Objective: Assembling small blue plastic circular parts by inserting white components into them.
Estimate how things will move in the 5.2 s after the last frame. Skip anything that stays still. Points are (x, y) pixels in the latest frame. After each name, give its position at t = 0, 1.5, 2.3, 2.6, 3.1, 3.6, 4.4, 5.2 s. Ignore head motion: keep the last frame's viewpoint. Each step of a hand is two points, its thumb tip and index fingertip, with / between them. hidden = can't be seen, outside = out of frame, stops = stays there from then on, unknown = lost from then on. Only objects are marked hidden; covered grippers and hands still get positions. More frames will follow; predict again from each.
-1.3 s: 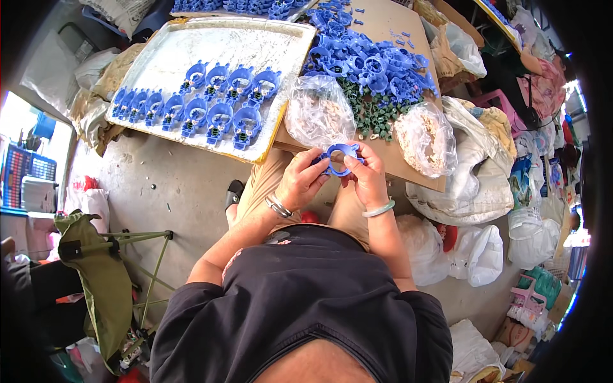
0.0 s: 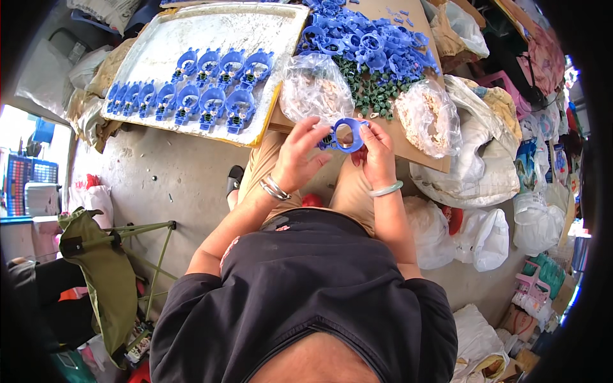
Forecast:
blue plastic ring-shaped part: (345, 136) (306, 126) (333, 126) (326, 141) (332, 128) stops
small white plastic insert: hidden hidden (347, 121) (343, 122) (337, 123) (325, 132) (322, 135) (322, 140)
left hand: (327, 155)/(327, 129) (295, 147)/(281, 115) (317, 140)/(308, 111) (314, 129)/(327, 126) (316, 130)/(333, 122) (314, 132)/(329, 117) (318, 137)/(330, 123) (318, 146)/(328, 129)
right hand: (365, 126)/(354, 122) (327, 75)/(324, 67) (353, 121)/(352, 117) (332, 125)/(334, 122) (343, 126)/(346, 120) (331, 135)/(333, 130) (332, 140)/(333, 136) (334, 146)/(336, 148)

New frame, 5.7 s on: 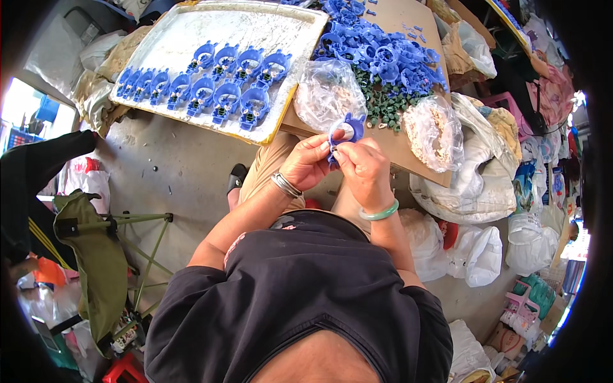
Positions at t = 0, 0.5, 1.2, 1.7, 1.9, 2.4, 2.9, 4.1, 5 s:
small white plastic insert: (333, 147) (334, 147) (334, 146) (334, 144) (334, 144) (340, 142) (350, 144) (333, 150) hidden
right hand: (341, 153)/(342, 146) (344, 153)/(345, 150) (342, 152)/(345, 148) (342, 150)/(346, 149) (342, 149)/(345, 147) (347, 146)/(347, 142) (354, 145)/(356, 136) (342, 157)/(347, 159) (342, 159)/(345, 161)

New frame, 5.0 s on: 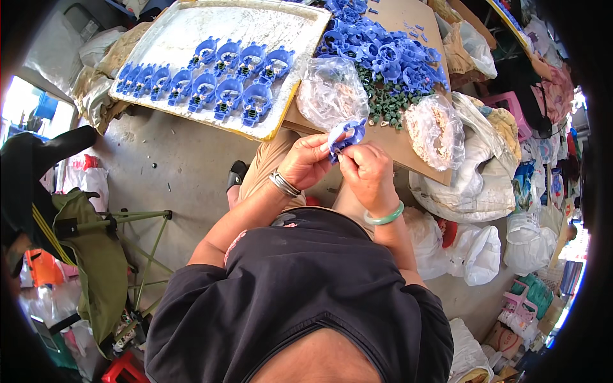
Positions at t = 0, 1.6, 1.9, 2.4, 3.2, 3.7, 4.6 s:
blue plastic ring-shaped part: (345, 138) (342, 138) (347, 144) (333, 150) (335, 149) (335, 142) (336, 143)
small white plastic insert: hidden hidden hidden hidden hidden (381, 155) (361, 156)
left hand: (328, 147)/(343, 135) (322, 136)/(340, 138) (327, 136)/(345, 144) (318, 141)/(336, 147) (321, 141)/(337, 145) (319, 138)/(336, 139) (319, 141)/(336, 140)
right hand: (345, 156)/(348, 159) (361, 138)/(362, 130) (361, 140)/(363, 123) (413, 131)/(415, 126) (443, 140)/(444, 137) (390, 148)/(384, 147) (368, 154)/(364, 150)

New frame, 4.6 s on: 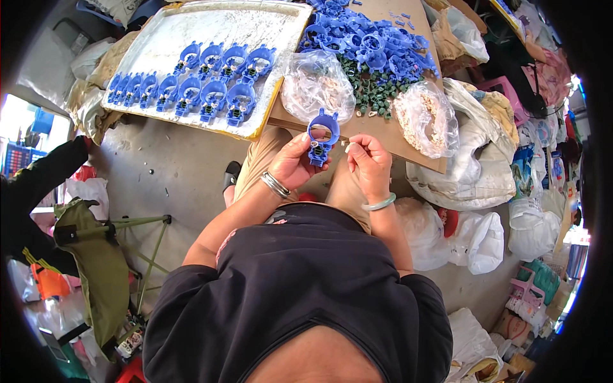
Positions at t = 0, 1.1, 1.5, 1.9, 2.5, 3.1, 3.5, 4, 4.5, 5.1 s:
blue plastic ring-shaped part: (322, 136) (330, 139) (331, 143) (332, 142) (342, 148) (339, 152) (338, 155) (333, 139) (326, 137) (320, 136)
small white plastic insert: (349, 147) (336, 147) hidden hidden hidden hidden hidden hidden (320, 152) (318, 155)
left hand: (304, 136)/(322, 133) (320, 153)/(327, 137) (320, 157)/(329, 141) (319, 150)/(329, 139) (324, 151)/(332, 146) (325, 153)/(332, 144) (318, 149)/(335, 145) (317, 150)/(335, 136) (308, 147)/(327, 134) (302, 146)/(324, 130)
right hand: (355, 145)/(352, 142) (340, 151)/(341, 149) (338, 152)/(342, 153) (334, 152)/(350, 134) (359, 142)/(354, 133) (351, 150)/(351, 139) (354, 148)/(355, 138) (345, 156)/(349, 152) (328, 157)/(331, 154) (327, 160)/(329, 161)

